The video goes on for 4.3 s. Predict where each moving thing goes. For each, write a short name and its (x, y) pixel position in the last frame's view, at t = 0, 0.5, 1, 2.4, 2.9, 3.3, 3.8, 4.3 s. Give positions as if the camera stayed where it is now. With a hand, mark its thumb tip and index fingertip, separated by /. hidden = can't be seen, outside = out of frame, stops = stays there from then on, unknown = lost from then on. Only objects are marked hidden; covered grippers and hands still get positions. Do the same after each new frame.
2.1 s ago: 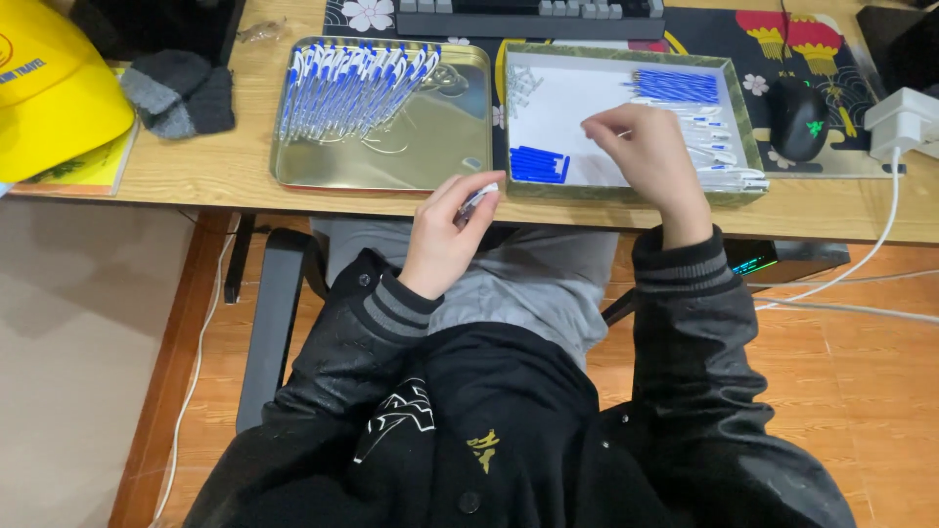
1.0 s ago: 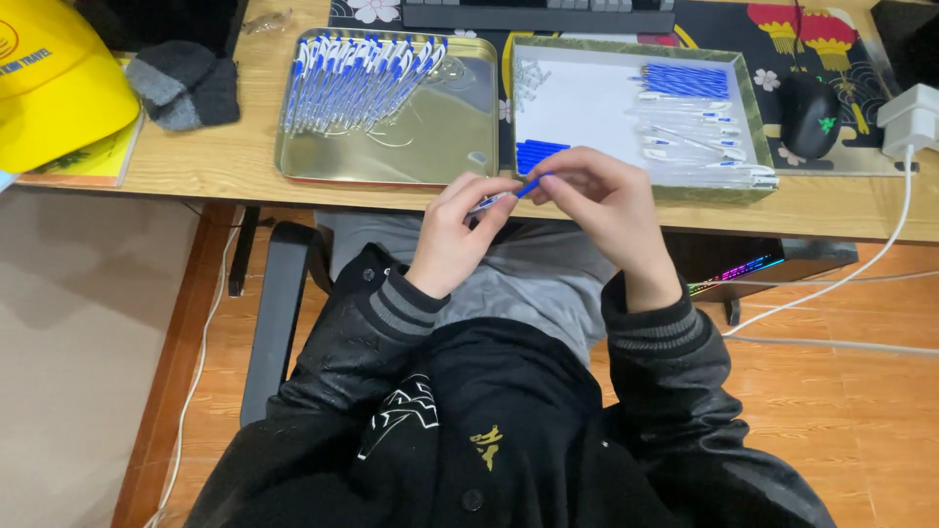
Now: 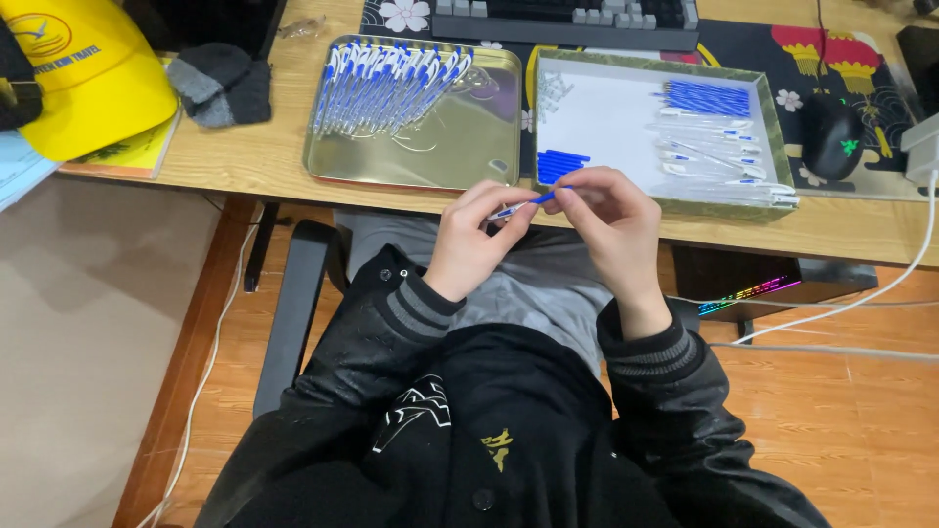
clear pen barrel with white clip: (505, 214) (511, 212) (518, 213) (520, 197) (527, 207) (533, 221) (542, 230) (539, 221)
blue pen plunger: (544, 198) (544, 201) (540, 204) (562, 187) (576, 201) (580, 218) hidden hidden
left hand: (537, 206)/(539, 193) (533, 209)/(540, 193) (536, 213)/(543, 194) (526, 204)/(528, 181) (535, 214)/(536, 196) (545, 223)/(550, 207) (554, 229)/(561, 215) (549, 225)/(555, 209)
right hand: (560, 192)/(563, 178) (553, 200)/(557, 189) (540, 208)/(543, 197) (575, 196)/(566, 167) (600, 193)/(615, 141) (562, 210)/(597, 135) (576, 212)/(615, 133) (572, 218)/(611, 134)

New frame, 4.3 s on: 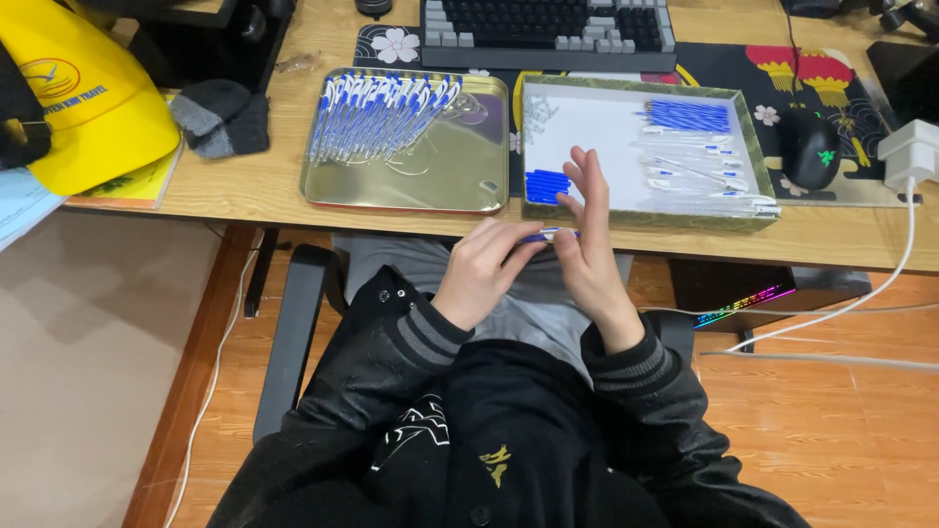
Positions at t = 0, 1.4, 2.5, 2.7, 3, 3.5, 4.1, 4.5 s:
clear pen barrel with white clip: (530, 238) (542, 241) (443, 100) (445, 101) (446, 103) (450, 104) (441, 120) (441, 120)
clear pen barrel with white clip: hidden hidden hidden hidden hidden hidden (681, 133) (571, 176)
left hand: (540, 241)/(545, 225) (544, 246)/(548, 230) (456, 135)/(460, 132) (457, 130)/(459, 135) (466, 134)/(451, 123) (481, 140)/(452, 122) (496, 145)/(480, 119) (543, 178)/(532, 125)
right hand: (561, 233)/(595, 153) (575, 228)/(609, 157) (621, 192)/(655, 143) (617, 192)/(646, 146) (623, 181)/(630, 141) (674, 167)/(675, 163) (680, 136)/(684, 136) (590, 179)/(598, 164)

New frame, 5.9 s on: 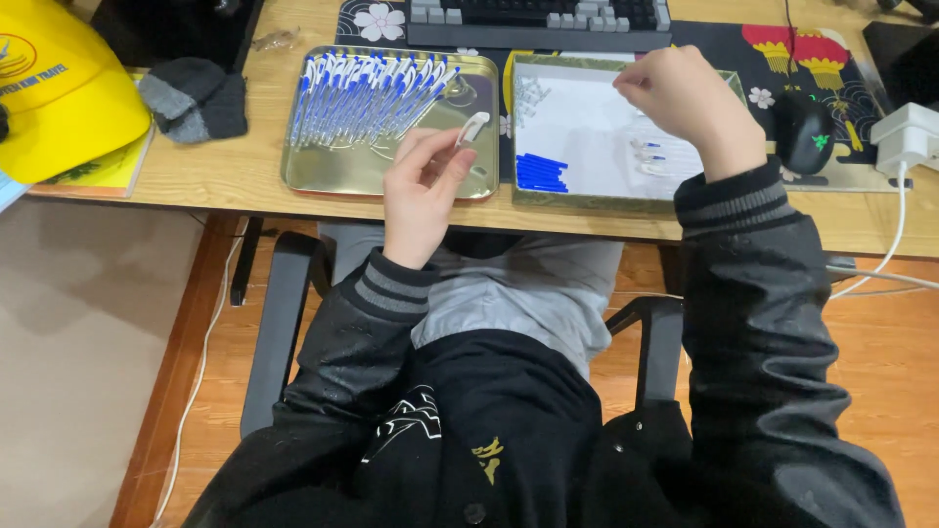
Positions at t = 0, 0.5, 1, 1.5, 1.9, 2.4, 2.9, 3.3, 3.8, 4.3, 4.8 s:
clear pen barrel with white clip: (458, 144) (457, 142) (470, 148) (486, 183) (494, 201) (488, 198) (491, 194) (490, 200) (489, 201) (488, 211) (494, 217)
thin blue ink refill: hidden hidden hidden hidden hidden hidden hidden (669, 93) (639, 68) (578, 163) (582, 158)
left hand: (470, 152)/(468, 135) (466, 152)/(466, 136) (478, 160)/(480, 144) (500, 189)/(500, 162) (517, 204)/(513, 187) (515, 199)/(510, 184) (512, 198)/(510, 191) (511, 201)/(509, 194) (506, 200)/(518, 175) (512, 207)/(526, 187) (522, 213)/(533, 192)
right hand: (623, 84)/(618, 96) (552, 93)/(546, 94) (560, 100)/(562, 106) (553, 117)/(544, 99) (538, 183)/(540, 171) (523, 189)/(521, 178) (665, 94)/(681, 112) (691, 103)/(694, 105) (646, 84)/(633, 63) (573, 163)/(569, 156) (585, 154)/(593, 133)

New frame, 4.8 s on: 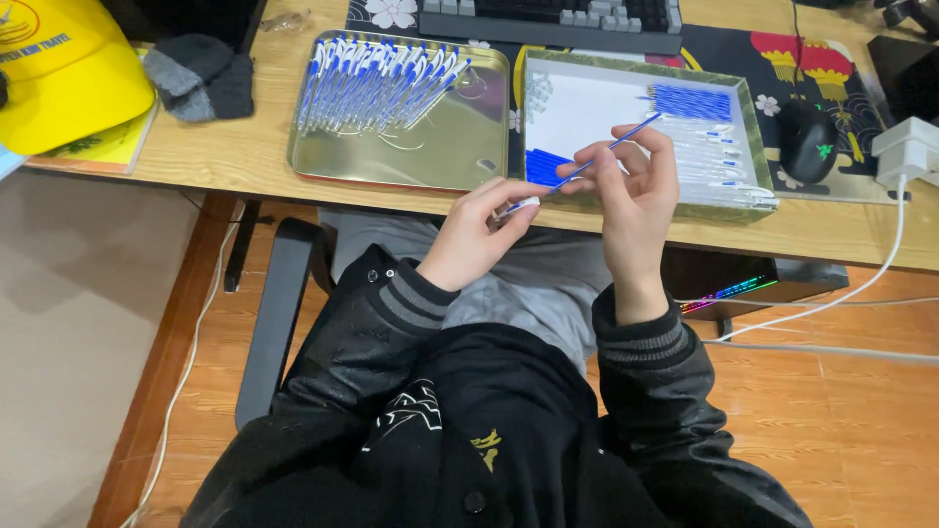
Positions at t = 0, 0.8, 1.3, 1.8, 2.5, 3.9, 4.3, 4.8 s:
clear pen barrel with white clip: (509, 210) (504, 204) (489, 204) (488, 199) (489, 204) (516, 221) stops
thin blue ink refill: (602, 154) (558, 173) hidden hidden hidden hidden hidden hidden
blue pen plunger: hidden hidden hidden (553, 160) (575, 158) (567, 209) (558, 210) (556, 210)
left hand: (537, 207)/(550, 186) (530, 200)/(533, 187) (521, 195)/(526, 185) (518, 187)/(525, 177) (520, 195)/(528, 185) (545, 217)/(548, 206) stops
right hand: (605, 150)/(614, 129) (557, 176)/(556, 168) (573, 132)/(565, 136) (564, 159)/(557, 151) (566, 182)/(560, 160) (560, 209)/(568, 198) (578, 202)/(578, 194) (573, 207)/(575, 200)

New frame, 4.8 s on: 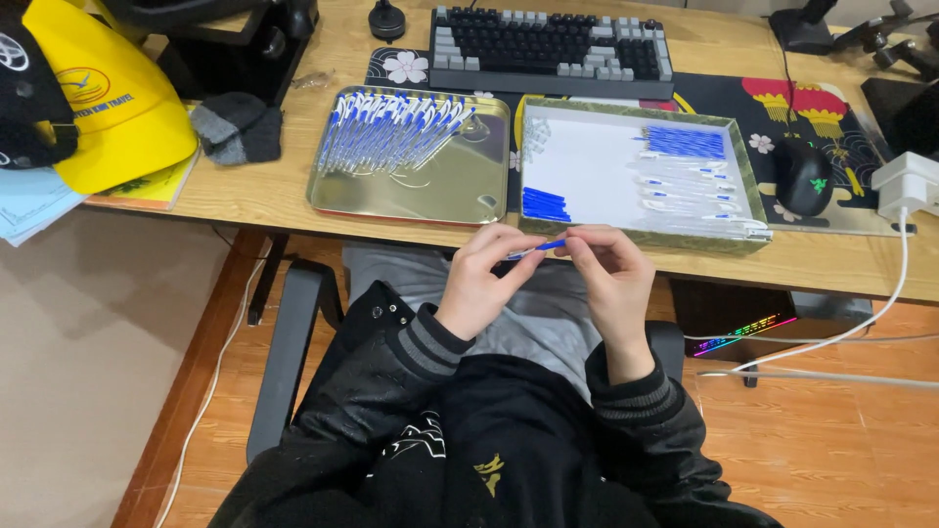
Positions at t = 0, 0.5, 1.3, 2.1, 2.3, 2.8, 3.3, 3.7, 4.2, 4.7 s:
clear pen barrel with white clip: (515, 255) (520, 255) (517, 256) (527, 241) (529, 244) (543, 257) (543, 260) (547, 267) (545, 262) (486, 179)
blue pen plunger: (550, 245) (547, 247) (544, 247) (553, 234) (564, 236) (584, 261) (589, 264) (589, 270) (591, 266) (523, 165)
left hand: (540, 252)/(546, 239) (543, 254)/(549, 237) (539, 257)/(545, 239) (529, 244)/(540, 232) (531, 246)/(540, 232) (545, 261)/(553, 245) (549, 267)/(550, 252) (553, 271)/(553, 255) (550, 268)/(551, 253) (491, 186)/(486, 176)
right hand: (567, 242)/(568, 235) (561, 243)/(564, 237) (550, 248)/(551, 241) (555, 241)/(549, 220) (574, 236)/(564, 218) (617, 247)/(632, 193) (618, 257)/(642, 192) (605, 264)/(631, 194) (623, 265)/(647, 196) (635, 230)/(671, 174)

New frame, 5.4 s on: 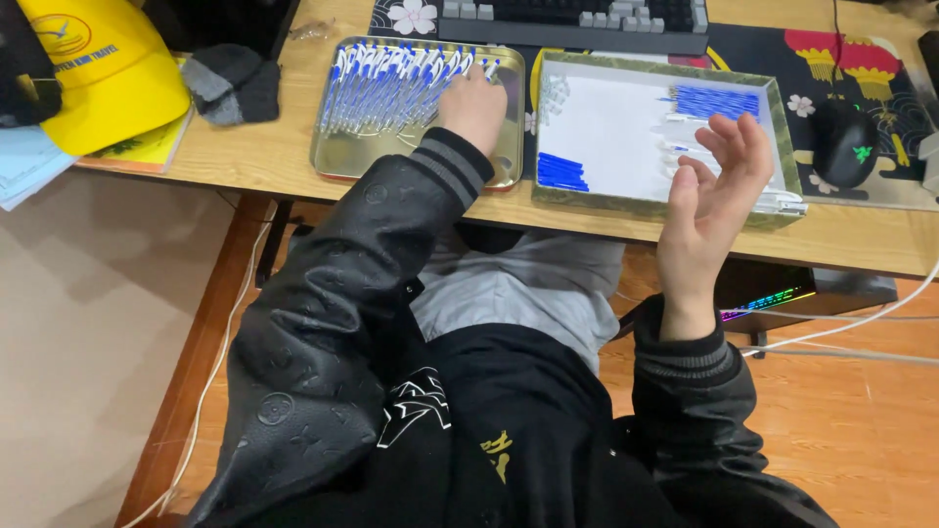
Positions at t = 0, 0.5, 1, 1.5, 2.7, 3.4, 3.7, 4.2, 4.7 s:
clear pen barrel with white clip: (487, 78) (481, 87) (477, 99) stops
clear pen barrel with white clip: hidden hidden hidden hidden (697, 150) (500, 162) (504, 165) (511, 177) (512, 172)
left hand: (489, 130)/(484, 111) (502, 131)/(494, 118) (509, 192)/(520, 175) (530, 197)/(541, 164) (533, 185)/(543, 157) (504, 172)/(517, 140) (506, 177)/(517, 143) (516, 185)/(527, 150) (513, 185)/(525, 150)
right hand: (691, 169)/(741, 120) (673, 151)/(674, 150) (671, 176)/(669, 173) (677, 172)/(679, 155) (686, 165)/(685, 160) (541, 109)/(537, 101) (546, 103)/(549, 69) (570, 92)/(565, 103) (567, 81)/(553, 67)

